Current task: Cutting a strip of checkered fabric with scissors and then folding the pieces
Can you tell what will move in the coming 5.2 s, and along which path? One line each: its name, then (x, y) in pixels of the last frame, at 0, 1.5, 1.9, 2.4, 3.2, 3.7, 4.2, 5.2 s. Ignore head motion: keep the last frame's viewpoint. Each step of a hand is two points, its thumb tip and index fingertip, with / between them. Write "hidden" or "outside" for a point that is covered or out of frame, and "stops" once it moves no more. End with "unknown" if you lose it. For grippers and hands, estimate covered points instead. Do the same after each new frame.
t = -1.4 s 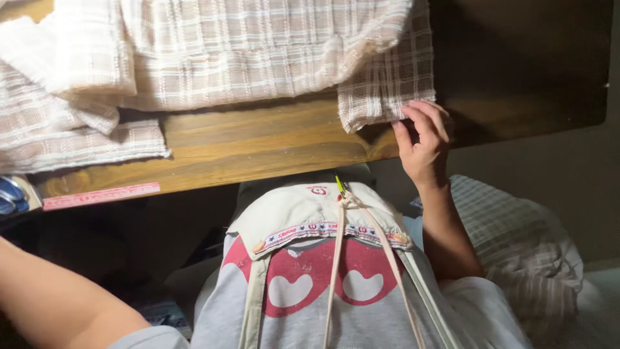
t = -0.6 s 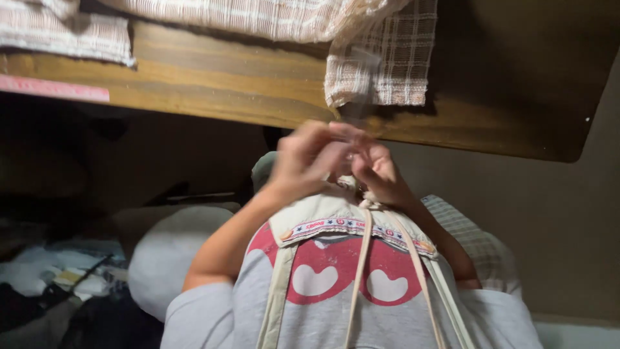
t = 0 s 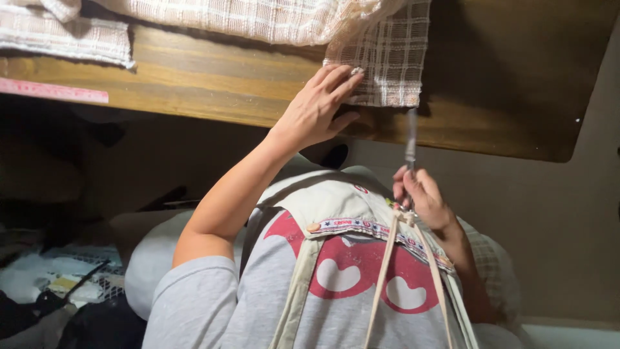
metal scissors: (411, 155) (383, 132) (384, 138) (383, 136) (382, 142) (383, 141) (385, 141) (391, 139)
left hand: (359, 113)/(362, 74) (352, 108)/(352, 102) (371, 110)/(363, 98) (373, 112)/(369, 110) (374, 119)/(370, 113) (373, 122)/(369, 118) (375, 127)/(367, 120) (374, 135)/(371, 122)
right hand: (407, 175)/(396, 182) (375, 150)/(375, 153) (371, 154)/(375, 163) (380, 149)/(372, 163) (370, 158)/(374, 175) (372, 155)/(375, 172) (369, 156)/(375, 176) (382, 148)/(382, 165)

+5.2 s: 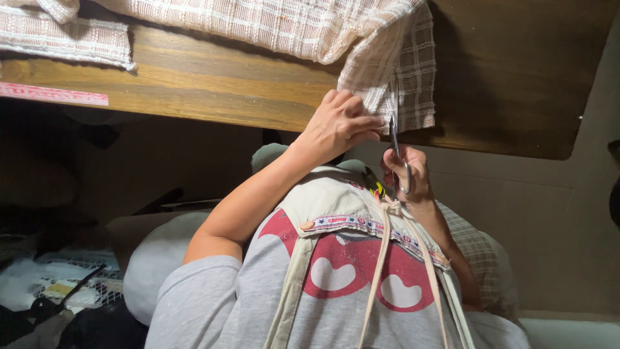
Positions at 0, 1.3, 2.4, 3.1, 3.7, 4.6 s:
metal scissors: (395, 141) (402, 144) (398, 138) (399, 142) (486, 87) (493, 64)
large checkered fabric piece: (320, 31) (331, 46) (318, 34) (317, 35) (339, 16) (317, 3)
left hand: (381, 138)/(378, 125) (370, 145)/(359, 54) (366, 150)/(355, 52) (365, 151)/(355, 52) (370, 73)/outside (372, 73)/(386, 49)
right hand: (386, 150)/(387, 167) (399, 163)/(401, 170) (394, 153)/(395, 164) (392, 155)/(395, 162) (474, 120)/(488, 103) (393, 74)/(401, 78)

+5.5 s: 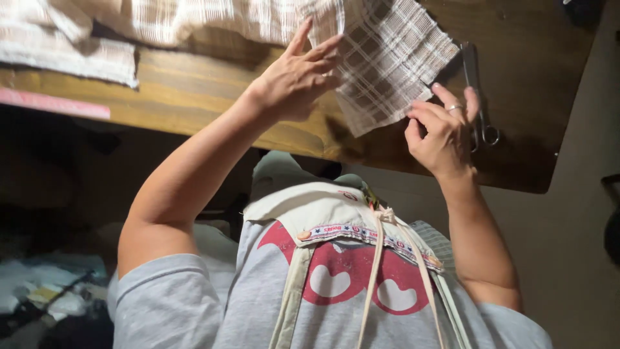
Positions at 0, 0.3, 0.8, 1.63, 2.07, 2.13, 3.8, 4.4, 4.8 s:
large checkered fabric piece: (320, 24) (299, 1) (277, 2) (273, 4) (272, 4) (272, 3) (255, 27) (243, 8) (246, 10)
left hand: (325, 101)/(345, 86) (358, 116)/(347, 103) (335, 77)/(337, 50) (353, 45)/(346, 34) (353, 44)/(345, 36) (352, 43)/(347, 35) outside (367, 92)/(389, 24) (367, 92)/(387, 20)
right hand: (413, 119)/(409, 118) (355, 136)/(371, 118) (394, 134)/(398, 125) (420, 110)/(420, 122) (418, 110)/(419, 120) (419, 110)/(419, 120) (423, 57)/(435, 55) (429, 49)/(434, 53) (409, 74)/(425, 71)

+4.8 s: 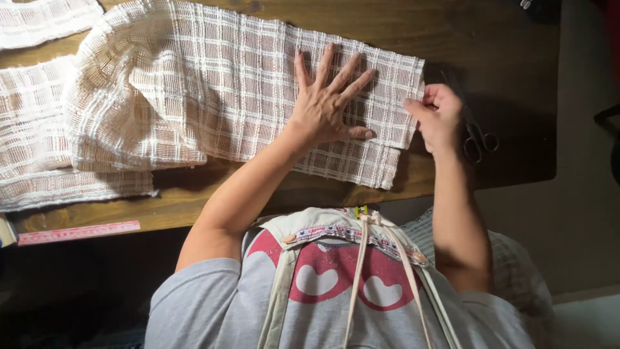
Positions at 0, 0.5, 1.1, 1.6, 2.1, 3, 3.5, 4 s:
large checkered fabric piece: (237, 89) (236, 90) (224, 102) (232, 111) (209, 116) (203, 128) stops
left hand: (373, 137)/(373, 69) (370, 135)/(371, 65) (355, 128)/(339, 61) (280, 78)/(258, 11) (245, 87)/(257, 83) (350, 138)/(361, 99) (349, 138)/(360, 106) (348, 127)/(361, 114)
right hand: (402, 101)/(416, 95) (417, 91)/(424, 103) (402, 69)/(408, 74) (392, 68)/(388, 56) (412, 88)/(396, 97) (389, 113)/(386, 124) (379, 127)/(382, 127) (380, 108)/(388, 102)

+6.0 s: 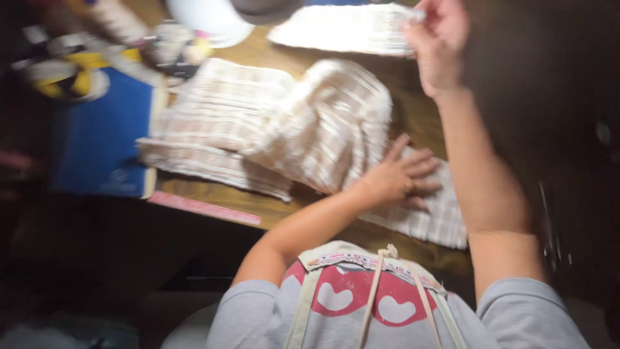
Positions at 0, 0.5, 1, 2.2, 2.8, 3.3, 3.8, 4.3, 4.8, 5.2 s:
large checkered fabric piece: (349, 145) (362, 161) (362, 161) (362, 161) (362, 161) (362, 161) (363, 164) (372, 163) (369, 164) (366, 164)
narrow checkered fabric strip: (344, 29) (400, 106) (443, 166) (444, 177) (449, 178) (442, 177) (538, 152) (544, 158) stops
left hand: (424, 208)/(439, 184) (405, 199)/(431, 179) (422, 165)/(408, 159) (387, 150)/(383, 151) (412, 187)/(423, 171) (412, 189)/(420, 185) (392, 188)/(416, 172) (392, 168)/(410, 162) (388, 188)/(401, 184) (385, 185)/(404, 179)

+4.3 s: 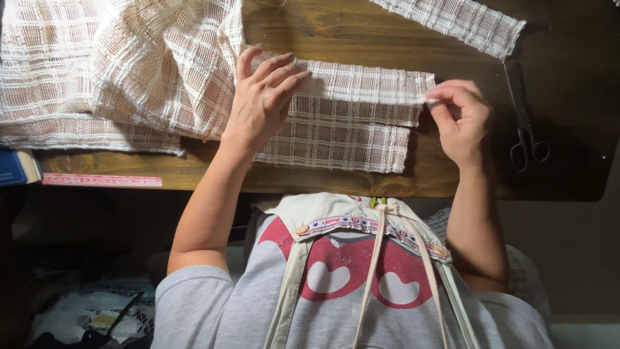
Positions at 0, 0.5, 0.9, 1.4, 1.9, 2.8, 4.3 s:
large checkered fabric piece: (218, 87) (221, 90) (221, 90) (224, 87) (223, 88) (225, 93) (247, 86)
left hand: (297, 87)/(312, 73) (303, 113)/(314, 105) (301, 110)/(317, 98) (301, 102)/(320, 95) (302, 111)/(323, 105) (312, 98)/(321, 93) (332, 109)/(331, 106)
right hand: (433, 99)/(428, 99) (426, 115)/(416, 113) (421, 118)/(415, 114) (427, 116)/(420, 113) (427, 118)/(418, 113) (432, 97)/(430, 97) (377, 117)/(379, 94)

